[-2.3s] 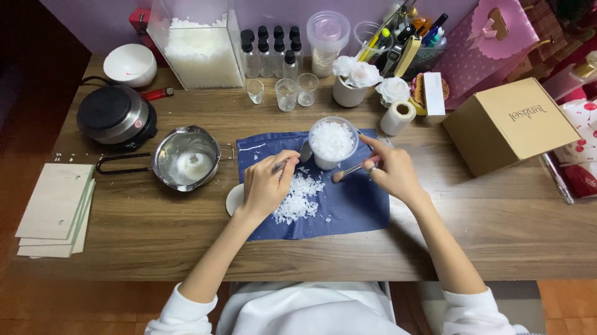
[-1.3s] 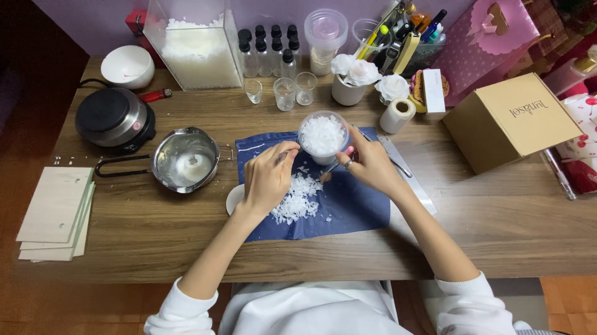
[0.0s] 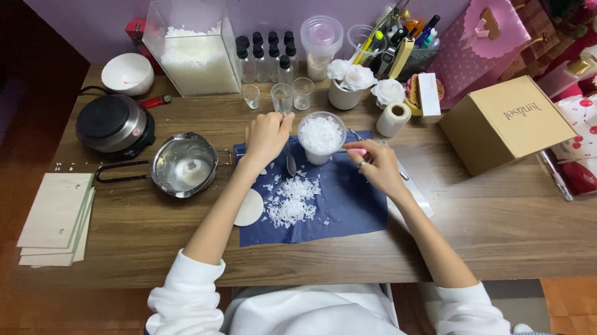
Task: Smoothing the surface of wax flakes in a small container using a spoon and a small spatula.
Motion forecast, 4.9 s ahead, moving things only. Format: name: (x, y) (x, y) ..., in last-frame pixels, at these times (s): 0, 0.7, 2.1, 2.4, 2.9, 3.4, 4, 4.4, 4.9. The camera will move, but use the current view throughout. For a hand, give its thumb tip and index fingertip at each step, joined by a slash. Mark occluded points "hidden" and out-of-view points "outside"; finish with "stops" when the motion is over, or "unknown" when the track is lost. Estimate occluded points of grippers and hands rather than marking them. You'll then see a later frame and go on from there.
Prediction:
metal spoon: (288, 152) (278, 156) (251, 169) (266, 176) (260, 176) (257, 176) (255, 176) (255, 176) (255, 165)
small pink-handled brush: (356, 152) (348, 168) (328, 200) (320, 199) (314, 190) (317, 188) (314, 175) (311, 187) (319, 184)
left hand: (294, 114)/(286, 134) (292, 121)/(283, 133) (253, 157)/(246, 178) (264, 162)/(265, 183) (261, 163)/(265, 175) (245, 163)/(256, 172) (243, 164)/(254, 174) (242, 164)/(254, 175) (236, 151)/(251, 161)
right hand: (350, 151)/(347, 144) (344, 167)/(342, 165) (321, 202)/(323, 202) (312, 202)/(315, 202) (312, 194)/(310, 192) (310, 190)/(309, 188) (312, 178)/(308, 173) (310, 190)/(306, 184) (317, 191)/(312, 183)

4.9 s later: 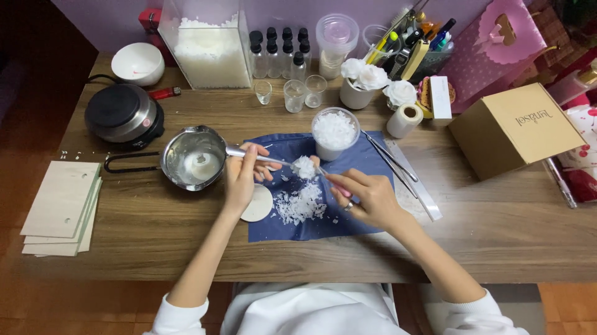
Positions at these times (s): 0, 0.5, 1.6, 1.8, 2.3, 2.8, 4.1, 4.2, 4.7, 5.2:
metal spoon: (271, 160) (286, 119) (322, 134) (321, 131) (318, 133) (284, 146) (368, 138) (366, 137) (361, 127) (363, 119)
small pink-handled brush: (335, 181) (353, 142) (363, 134) (362, 139) (360, 144) (342, 199) stops
left hand: (252, 145)/(267, 156) (270, 107)/(283, 114) (327, 143)/(332, 138) (323, 140)/(330, 135) (317, 146)/(326, 139) (273, 154)/(287, 148) (325, 177)/(326, 153) (325, 161)/(320, 131) (334, 152)/(322, 116) (332, 151)/(320, 120)
right hand: (334, 189)/(328, 181) (351, 152)/(349, 139) (369, 148)/(361, 136) (369, 150)/(361, 139) (369, 154)/(360, 145) (349, 209)/(343, 201) (369, 142)/(374, 140) (364, 143)/(368, 141) (355, 128)/(362, 131) (359, 125)/(364, 127)

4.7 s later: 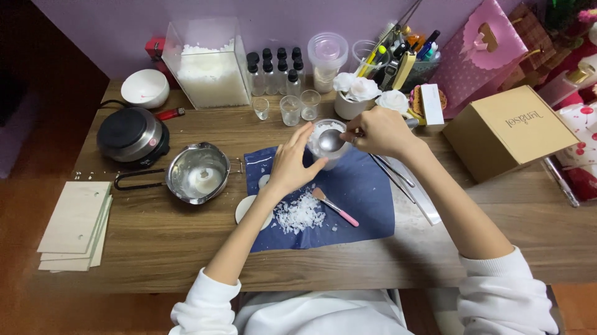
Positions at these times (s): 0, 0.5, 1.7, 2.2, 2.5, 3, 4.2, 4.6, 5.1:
left hand: (328, 161)/(315, 127) (326, 160)/(313, 131) (334, 165)/(317, 125) (339, 171)/(317, 130) (339, 172)/(316, 130) stops
right hand: (347, 137)/(355, 139) (351, 134)/(356, 135) (354, 142)/(360, 144) (353, 146)/(352, 147) (348, 145)/(351, 145) (353, 152)/(360, 151) (344, 145)/(349, 149) (338, 143)/(346, 143) (348, 136)/(354, 138)

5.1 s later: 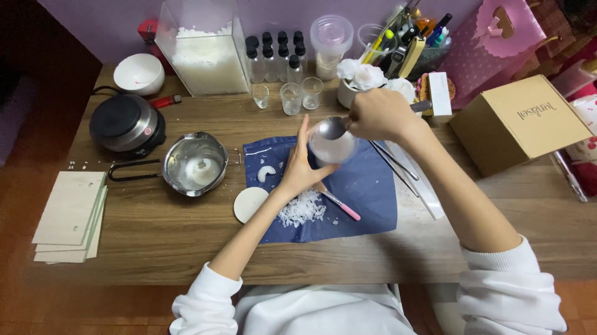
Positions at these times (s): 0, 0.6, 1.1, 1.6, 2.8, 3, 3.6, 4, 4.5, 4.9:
metal spoon: (362, 121) (365, 127) (356, 134) (373, 125) (360, 126) (357, 133) (360, 139) (358, 132) (354, 138) (357, 138)
left hand: (341, 167)/(308, 114) (336, 166)/(312, 116) (338, 166)/(317, 115) (353, 163)/(321, 119) (348, 165)/(324, 133) (349, 162)/(322, 134) (349, 164)/(323, 130) (352, 166)/(324, 129) (352, 166)/(326, 129) (346, 166)/(323, 139)
right hand: (354, 127)/(359, 129) (356, 129)/(365, 139) (348, 140)/(353, 139) (362, 127)/(368, 135) (349, 130)/(360, 135) (348, 137)/(354, 136) (349, 143)/(355, 145) (347, 136)/(354, 137) (348, 144)/(351, 140) (347, 141)/(356, 141)

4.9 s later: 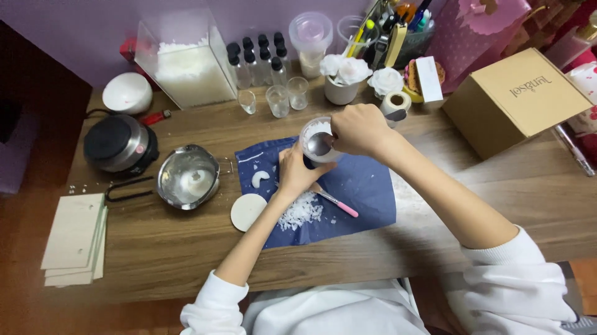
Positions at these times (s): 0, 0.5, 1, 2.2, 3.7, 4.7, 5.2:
metal spoon: (343, 135) (347, 132) (349, 141) (338, 131) (346, 124) (332, 181) (319, 179)
left hand: (336, 164)/(311, 139) (336, 165)/(311, 136) (335, 166)/(308, 137) (330, 165)/(310, 137) (329, 166)/(303, 133) (303, 189)/(304, 174) (298, 186)/(291, 193)
right hand: (334, 139)/(343, 137) (339, 137)/(349, 135) (340, 146)/(348, 143) (327, 137)/(335, 135) (333, 127)/(344, 131) (318, 177)/(327, 185) (314, 182)/(312, 183)

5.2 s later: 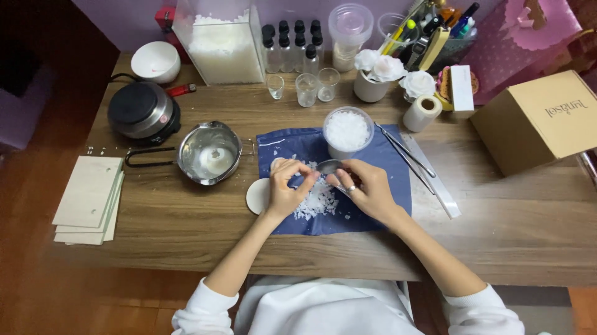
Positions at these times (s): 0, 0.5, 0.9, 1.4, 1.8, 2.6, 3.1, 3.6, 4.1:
metal spoon: (343, 169) (345, 172) (321, 166) (284, 165) (275, 160) (271, 155) (287, 164) (279, 170) (284, 168)
small pink-handled brush: (351, 195) (351, 195) (351, 195) (351, 195) (350, 187) (342, 171) (329, 177) (363, 182) (344, 181)
left hand: (321, 173)/(314, 180) (336, 190)/(336, 178) (305, 184)/(311, 162) (298, 162)/(306, 163) (284, 155)/(293, 162) (280, 152)/(287, 157) (296, 160)/(300, 165) (285, 166)/(285, 179) (290, 163)/(294, 177)
right hand: (338, 171)/(336, 173) (356, 163)/(353, 161) (348, 161)/(349, 164) (345, 165)/(343, 171) (351, 193)/(358, 186) (342, 181)/(346, 173) (329, 178)/(326, 174) (358, 181)/(364, 182) (335, 179)/(337, 182)

